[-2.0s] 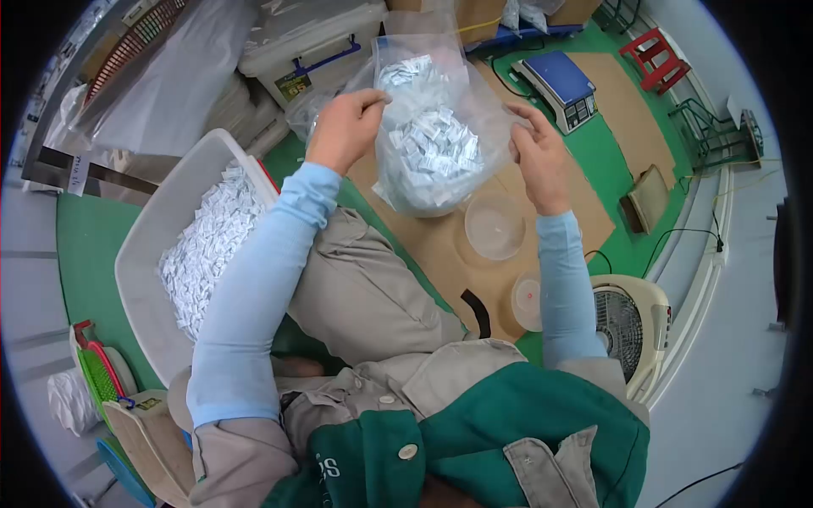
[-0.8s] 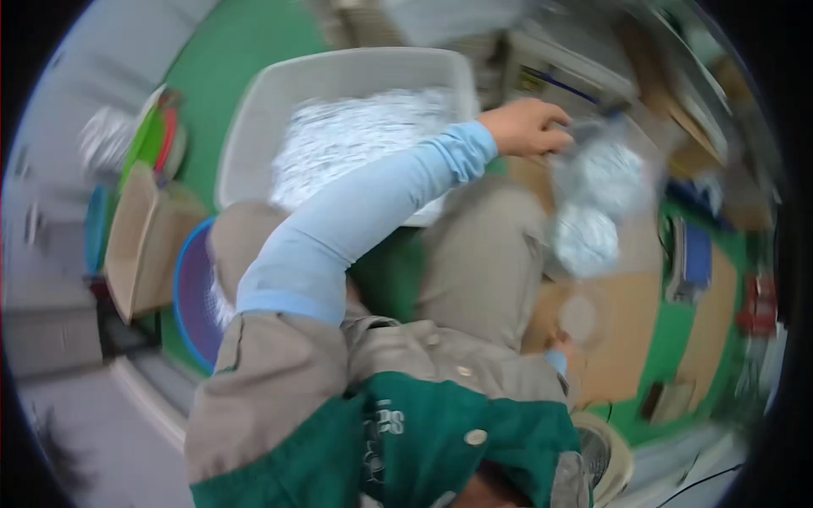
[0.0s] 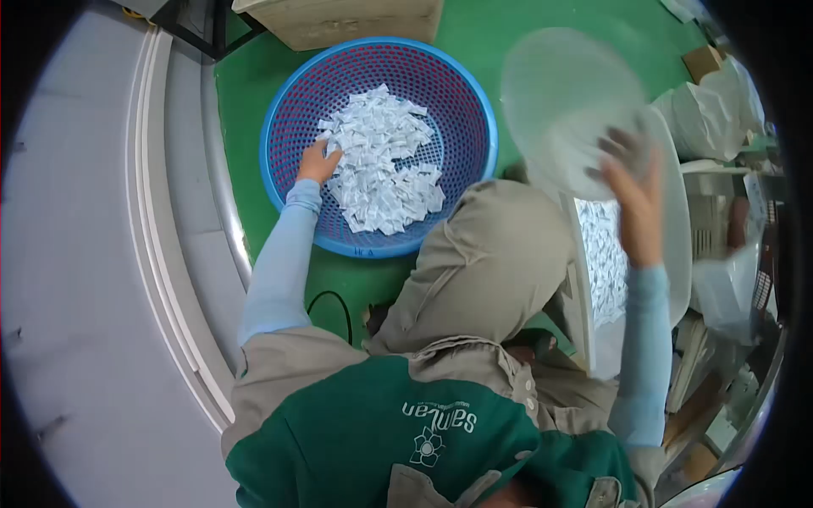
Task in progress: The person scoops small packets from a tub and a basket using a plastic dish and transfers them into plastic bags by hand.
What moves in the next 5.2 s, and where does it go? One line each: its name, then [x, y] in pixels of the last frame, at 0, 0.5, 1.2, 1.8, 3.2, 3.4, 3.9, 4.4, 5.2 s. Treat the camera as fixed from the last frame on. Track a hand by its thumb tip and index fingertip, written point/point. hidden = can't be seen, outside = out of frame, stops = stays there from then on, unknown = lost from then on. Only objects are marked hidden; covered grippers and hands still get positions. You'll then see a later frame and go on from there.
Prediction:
translucent round plastic dish: [574, 112] [403, 111] [426, 161] [474, 94] [616, 479] [622, 469] [651, 478] outside hidden
bunch of small white packets: [379, 155] [379, 155] [413, 156] [466, 92] [608, 465] [614, 450] [609, 437] hidden hidden
left hand: [340, 151]/[326, 139] [366, 137]/[360, 118] [425, 152]/[409, 137] [423, 40]/[437, 37] [634, 442]/[636, 433] [620, 436]/[622, 428] [622, 434]/[628, 423] [636, 423]/[639, 413] [691, 226]/[679, 211]
right hand: [613, 170]/[633, 128] [418, 135]/[394, 101] [443, 171]/[442, 149] [522, 125]/[505, 107] [613, 492]/[604, 484] [628, 471]/[616, 475] [630, 475]/[646, 484] [542, 505]/outside [542, 447]/[543, 438]

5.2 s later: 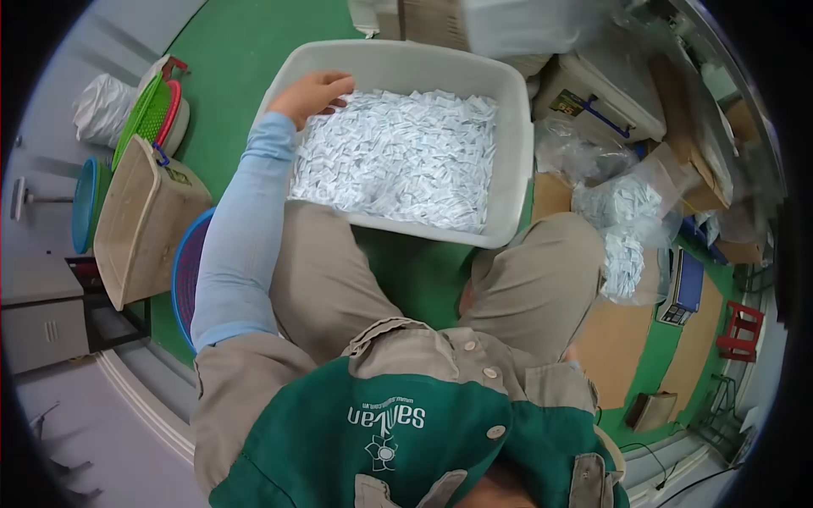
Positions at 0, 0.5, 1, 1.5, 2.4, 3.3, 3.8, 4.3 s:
clear plastic bag: hidden hidden [611, 55] [618, 63] [628, 118] [583, 128] [590, 114] [592, 118]
left hand: [354, 79]/[351, 81] [285, 115]/[281, 100] [264, 159]/[248, 132] [278, 148]/[262, 122] [483, 54]/[478, 30] [475, 101]/[493, 59] [536, 90]/[603, 60] [552, 54]/[627, 47]
right hand: [591, 316]/[584, 308] [611, 205]/[604, 202] [597, 100]/[605, 82] [615, 94]/[608, 82] [560, 45]/[561, 65] [619, 136]/[619, 121] [565, 129]/[567, 126] [552, 156]/[573, 157]

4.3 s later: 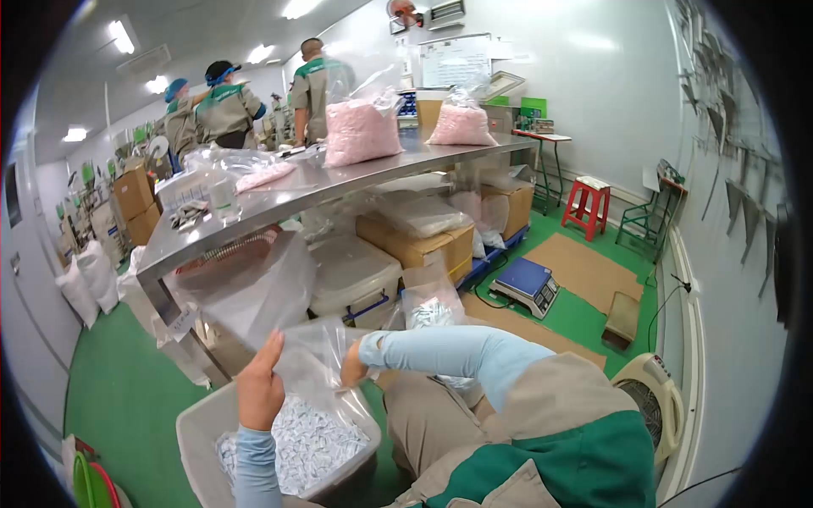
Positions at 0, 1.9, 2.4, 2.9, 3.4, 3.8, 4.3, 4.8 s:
translucent round plastic dish: hidden hidden hidden [409, 275] [293, 382] [278, 390] outside outside
clear plastic bag: [318, 366] [163, 422] hidden hidden hidden hidden hidden hidden
left hand: [270, 374]/[281, 334] [116, 426]/[88, 384] unknown
right hand: [340, 390]/[350, 374] [508, 425]/[509, 424] [515, 386]/[513, 383] [426, 303]/[408, 303] [336, 382]/[329, 390] [318, 394]/[311, 400] outside outside

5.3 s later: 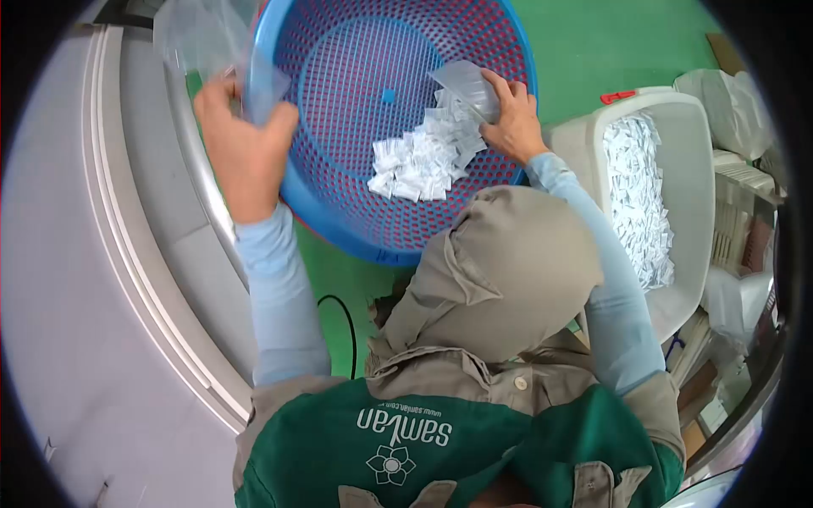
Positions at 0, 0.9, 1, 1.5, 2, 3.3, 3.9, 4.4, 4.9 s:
translucent round plastic dish: [467, 94] [400, 125] [409, 124] [526, 113] [451, 199] [423, 244] [606, 113] [648, 234] [637, 236]
clear plastic bag: [213, 48] [226, 45] [203, 77] [179, 163] [271, 171] [297, 145] [242, 141] stops
blue perforated basket: [391, 117] [415, 106] [400, 117] [369, 121] stops
bunch of small white packets: [426, 152] [385, 113] [396, 106] [504, 38] [417, 50] [333, 133] [326, 122] stops
small handful of white packets: hidden hidden hidden [439, 141] [439, 141] [439, 141] [439, 141] [439, 102] [433, 132]
left hand: [282, 103]/[243, 83] [288, 111]/[248, 92] [270, 135]/[233, 123] [164, 209]/[158, 201] [353, 178]/[325, 109] [192, 164]/[152, 84] [95, 248]/[71, 241] [446, 84]/[423, 56] [436, 148]/[445, 132]
right hand: [488, 121]/[485, 74] [449, 129]/[438, 109] [460, 130]/[451, 105] [603, 169]/[576, 126] [608, 255]/[537, 177] unknown

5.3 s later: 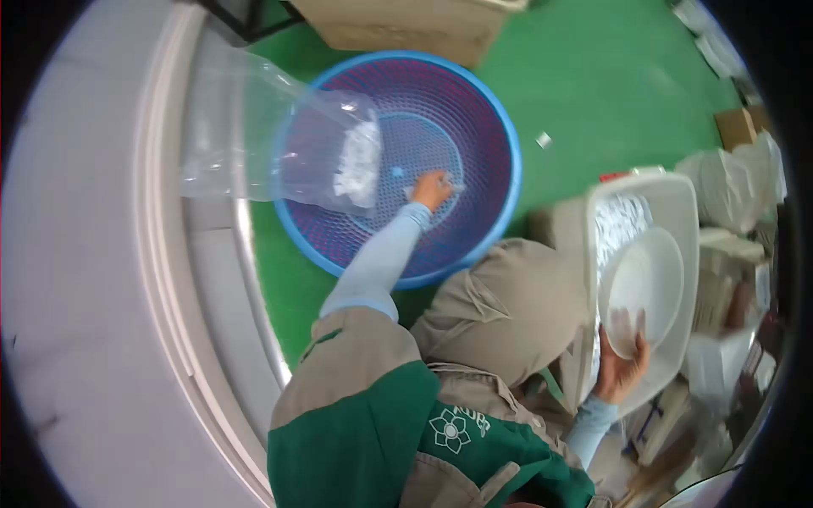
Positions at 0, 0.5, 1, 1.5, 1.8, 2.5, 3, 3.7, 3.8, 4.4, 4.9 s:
translucent round plastic dish: [642, 292] [651, 307] [647, 327] [646, 318] [651, 331] [648, 237] [629, 295] [623, 285] [632, 307] [645, 328] [646, 346]
clear plastic bag: [286, 140] [300, 133] [332, 146] [341, 152] [314, 152] [314, 152] [323, 142] [399, 144] [436, 149] [521, 141] [521, 141]
bunch of small white packets: [358, 163] [358, 163] [358, 163] [358, 163] [358, 163] [358, 163] [358, 163] [434, 180] [445, 189] hidden hidden
small handful of white packets: [445, 187] [132, 84] [281, 133] hidden hidden hidden hidden hidden hidden hidden hidden
left hand: [450, 185]/[445, 176] [165, 66]/[170, 58] [294, 133]/[294, 130] [297, 82]/[291, 74] [427, 205]/[410, 195] [422, 199]/[415, 192] [226, 106]/[209, 102] [454, 140]/[466, 109] [519, 173]/[542, 146] [682, 259]/[691, 239] [573, 258]/[608, 239]
right hand: [644, 336]/[641, 310] [647, 352]/[645, 326] [642, 369]/[639, 345] [642, 358]/[639, 334] [646, 368]/[645, 345] [637, 259]/[674, 252] [629, 331]/[637, 289] [621, 323]/[630, 283] [634, 340]/[649, 303] [632, 360]/[664, 329] [628, 358]/[658, 349]

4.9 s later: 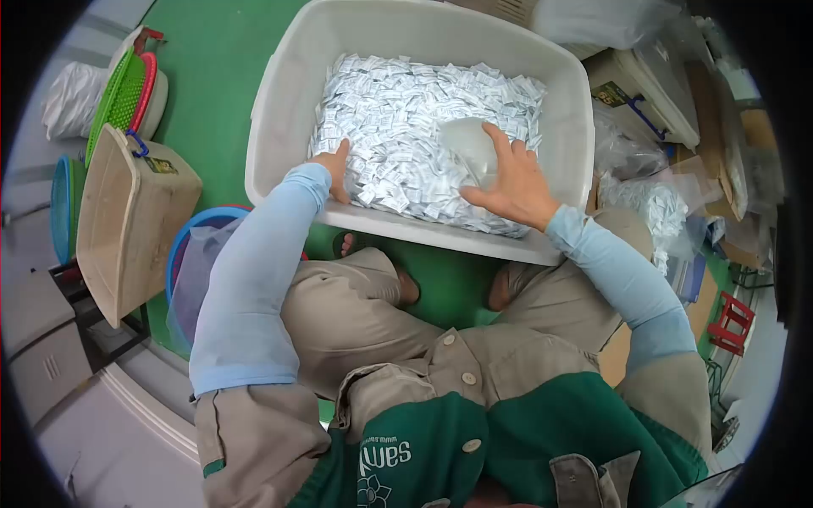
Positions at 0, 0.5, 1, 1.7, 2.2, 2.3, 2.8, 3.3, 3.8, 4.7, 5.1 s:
translucent round plastic dish: [473, 152] [410, 119] [404, 138] [293, 160] [258, 322] [245, 322] [163, 360] [344, 56] [376, 191] [501, 162] [407, 150]
clear plastic bag: [203, 273] [203, 273] [203, 273] [243, 297] [252, 335] [264, 343] [226, 313] [203, 284] [173, 279] stops
bunch of small white packets: [413, 165] [388, 127] [400, 132] [266, 188] [243, 358] [230, 355] [224, 395] [199, 334] hidden hidden hidden
bunch of small white packets: hidden hidden hidden hidden hidden hidden hidden hidden hidden [431, 179] [370, 164]
left hand: [342, 205]/[345, 137] [372, 159]/[346, 116] [274, 181]/[252, 119] [202, 357]/[184, 346] [216, 372]/[177, 336] [226, 378]/[189, 341] [186, 365]/[146, 331] [177, 337]/[146, 307] [241, 153]/[230, 101] [351, 207]/[366, 139] [355, 191]/[335, 143]
right hand: [472, 192]/[490, 126] [416, 139]/[434, 101] [444, 153]/[436, 142] [365, 119]/[329, 115] [227, 286]/[239, 286] [213, 293]/[232, 282] [193, 366]/[142, 351] [359, 67]/outside [428, 202]/[366, 190] [503, 206]/[521, 140] [398, 183]/[442, 133]

